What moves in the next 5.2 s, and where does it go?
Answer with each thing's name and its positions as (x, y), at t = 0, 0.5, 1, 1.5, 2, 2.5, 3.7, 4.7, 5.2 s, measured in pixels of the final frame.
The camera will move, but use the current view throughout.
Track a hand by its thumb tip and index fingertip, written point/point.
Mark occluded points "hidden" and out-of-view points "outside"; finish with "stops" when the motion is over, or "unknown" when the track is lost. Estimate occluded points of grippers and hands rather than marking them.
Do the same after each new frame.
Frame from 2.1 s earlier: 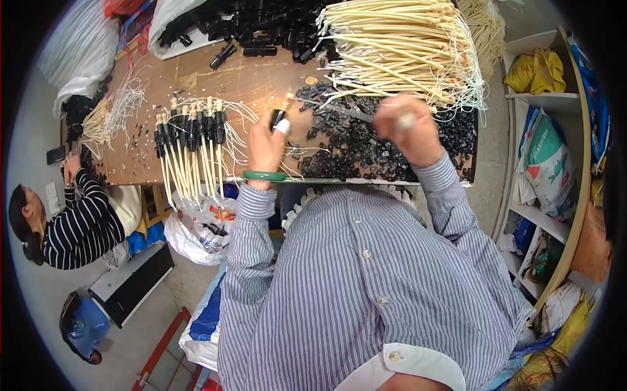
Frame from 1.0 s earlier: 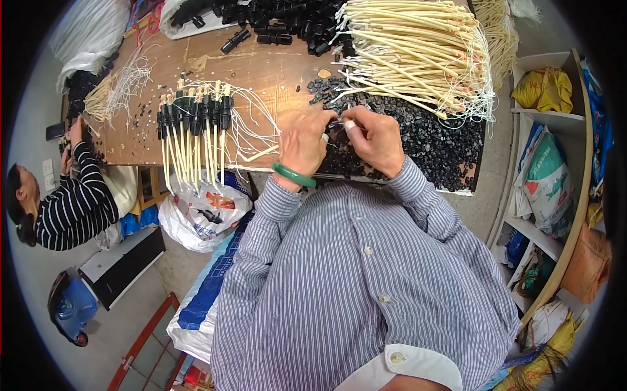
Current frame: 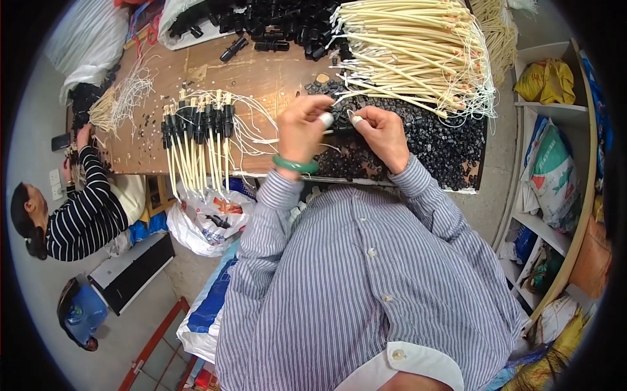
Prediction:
black plastic connector: (342, 127) (337, 130) (340, 129) (313, 144) (175, 130) hidden hidden hidden hidden
cream tube with white string: (325, 133) (302, 137) (315, 141) (275, 156) (174, 155) hidden hidden hidden hidden
black plastic connector: (271, 46) (271, 46) (271, 46) (271, 46) (271, 46) (279, 63) (343, 126) (329, 126) (328, 131)
cream tube with white string: hidden hidden hidden hidden hidden (377, 101) (326, 125) (290, 143) (285, 147)
left hand: (325, 120)/(333, 102) (335, 134)/(340, 119) (335, 135)/(345, 119) (301, 147)/(305, 135) (187, 127)/(177, 116) (269, 65)/(277, 52) (343, 127)/(354, 118) (314, 135)/(327, 117) (321, 132)/(328, 117)
right hand: (358, 123)/(353, 121) (352, 128)/(348, 122) (361, 132)/(352, 123) (323, 146)/(313, 130) (310, 138)/(302, 120) (410, 104)/(412, 103) (358, 115)/(363, 107) (347, 132)/(340, 122) (340, 138)/(332, 129)

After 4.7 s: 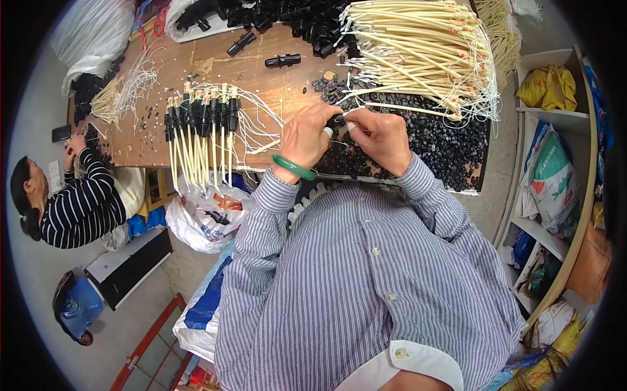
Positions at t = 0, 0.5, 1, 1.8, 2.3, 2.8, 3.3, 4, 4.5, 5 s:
black plastic connector: (335, 122) (335, 126) (353, 118) (342, 119) (336, 124) (272, 113) hidden hidden hidden hidden
cream tube with white string: (299, 137) (294, 139) (330, 121) (313, 120) (321, 130) (248, 127) hidden hidden hidden hidden
black plastic connector: (282, 61) (282, 61) (282, 61) (282, 61) (282, 61) (282, 61) (282, 61) (334, 112) (302, 103) (330, 115)
cream tube with white string: (409, 109) (409, 109) (409, 109) (409, 109) (409, 109) (409, 109) (391, 106) (375, 125) (311, 94) (342, 107)
left hand: (323, 129)/(336, 112) (331, 126)/(339, 111) (309, 84)/(315, 74) (341, 127)/(347, 112) (339, 131)/(347, 121) (264, 119)/(263, 108) (257, 84)/(256, 59) (327, 107)/(339, 101) (304, 110)/(300, 105) (334, 122)/(337, 106)
right hand: (357, 127)/(350, 117) (351, 132)/(343, 123) (369, 113)/(365, 112) (360, 126)/(356, 117) (363, 133)/(357, 123) (323, 123)/(320, 105) (385, 108)/(386, 102) (354, 119)/(347, 106) (398, 100)/(396, 100) (388, 87)/(400, 63)

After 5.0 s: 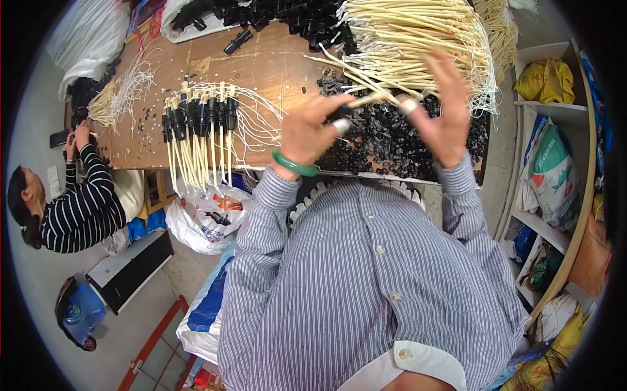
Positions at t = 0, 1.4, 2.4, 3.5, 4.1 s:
black plastic connector: (338, 112) (324, 112) (338, 132) (353, 110) (358, 111)
cream tube with white string: (351, 105) (331, 103) (314, 133) (312, 121) (337, 117)
left hand: (346, 118)/(350, 101) (321, 122)/(330, 102) (337, 116)/(342, 107) (357, 106)/(361, 92) (348, 117)/(354, 102)
right hand: (402, 84)/(414, 60) (357, 125)/(356, 121) (355, 129)/(349, 124) (366, 106)/(361, 106) (376, 105)/(369, 99)

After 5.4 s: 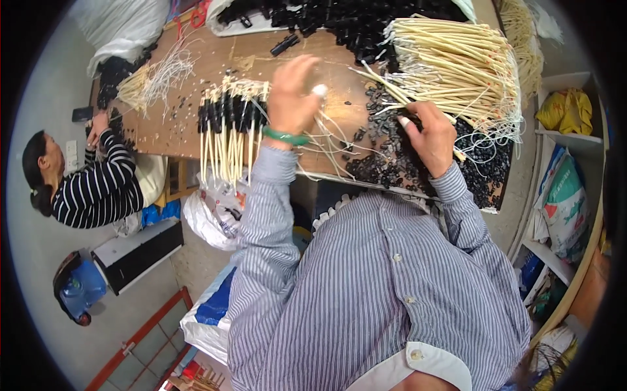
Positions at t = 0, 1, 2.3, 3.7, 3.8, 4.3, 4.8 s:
black plastic connector: hidden hidden (397, 128) (377, 145) (373, 145) (388, 151) (388, 146)
cream tube with white string: (407, 98) (420, 67) (422, 135) (345, 153) (343, 152) (358, 157) (361, 151)
left hand: (316, 88)/(321, 63) (317, 131)/(323, 115) (388, 122)/(403, 117) (369, 150)/(381, 133) (370, 151)/(381, 135) (343, 139)/(351, 125) (374, 141)/(381, 123)
right hand: (401, 125)/(403, 113) (453, 94)/(456, 92) (433, 133)/(431, 117) (393, 144)/(388, 139) (390, 146)/(385, 142) (397, 146)/(394, 143) (403, 140)/(398, 140)

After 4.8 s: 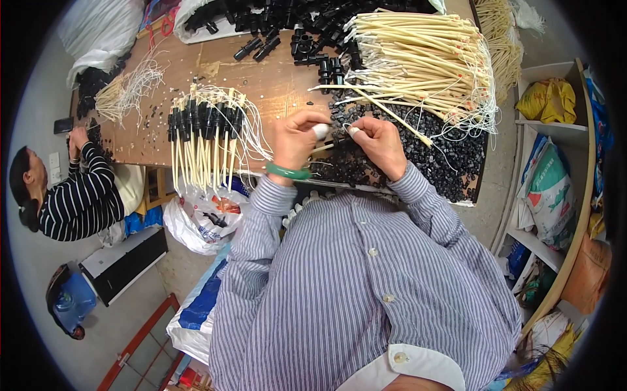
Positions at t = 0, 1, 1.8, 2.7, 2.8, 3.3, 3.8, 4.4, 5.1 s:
black plastic connector: (340, 143) (324, 134) (313, 146) hidden hidden hidden hidden hidden hidden
cream tube with white string: (318, 149) (296, 141) (275, 165) hidden hidden hidden hidden hidden hidden
black plastic connector: (324, 73) (324, 73) (324, 73) (326, 76) (317, 70) (297, 93) (348, 127) (319, 125) (335, 137)
cream tube with white string: (388, 111) (388, 111) (388, 111) (381, 108) (379, 116) (366, 105) (335, 128) (310, 130) (301, 146)
left hand: (323, 138)/(329, 119) (321, 129)/(328, 114) (316, 155)/(321, 136) (310, 79)/(320, 65) (304, 78)/(315, 66) (299, 101)/(306, 81) (341, 119)/(349, 112) (318, 134)/(324, 117) (321, 145)/(337, 128)
right hand: (356, 135)/(351, 136) (352, 143)/(345, 132) (330, 154)/(320, 136) (398, 119)/(397, 110) (396, 123)/(395, 115) (374, 112)/(373, 105) (361, 116)/(360, 104) (347, 146)/(343, 135) (345, 142)/(341, 136)

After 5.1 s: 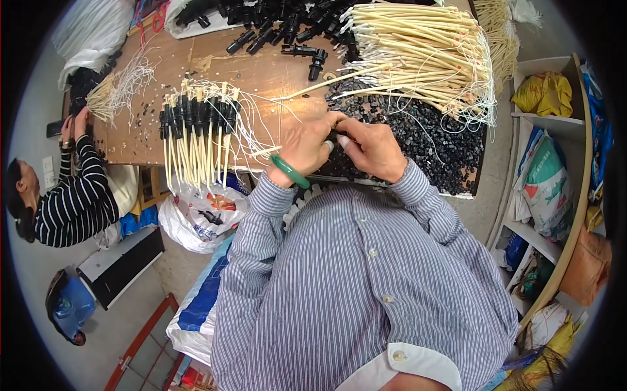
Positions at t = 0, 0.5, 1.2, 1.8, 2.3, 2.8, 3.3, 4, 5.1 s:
black plastic connector: (333, 132) (323, 119) (328, 130) (329, 130) (344, 147) (338, 128) (337, 133) (318, 139) (160, 134)
cream tube with white string: (299, 142) (314, 127) (294, 140) (298, 141) (321, 152) (300, 142) (306, 141) (285, 159) (154, 161)
left hand: (321, 141)/(339, 123) (324, 135)/(334, 114) (314, 142)/(329, 121) (326, 132)/(330, 131) (310, 130)/(316, 118) (331, 126)/(341, 106) (330, 136)/(338, 116) (318, 145)/(326, 129) (175, 129)/(170, 119)
right hand: (347, 137)/(343, 131) (351, 140)/(345, 131) (350, 133)/(346, 125) (346, 141)/(340, 135) (358, 137)/(353, 136) (342, 129)/(338, 130) (351, 124)/(343, 120) (342, 145)/(326, 130) (308, 121)/(302, 111)

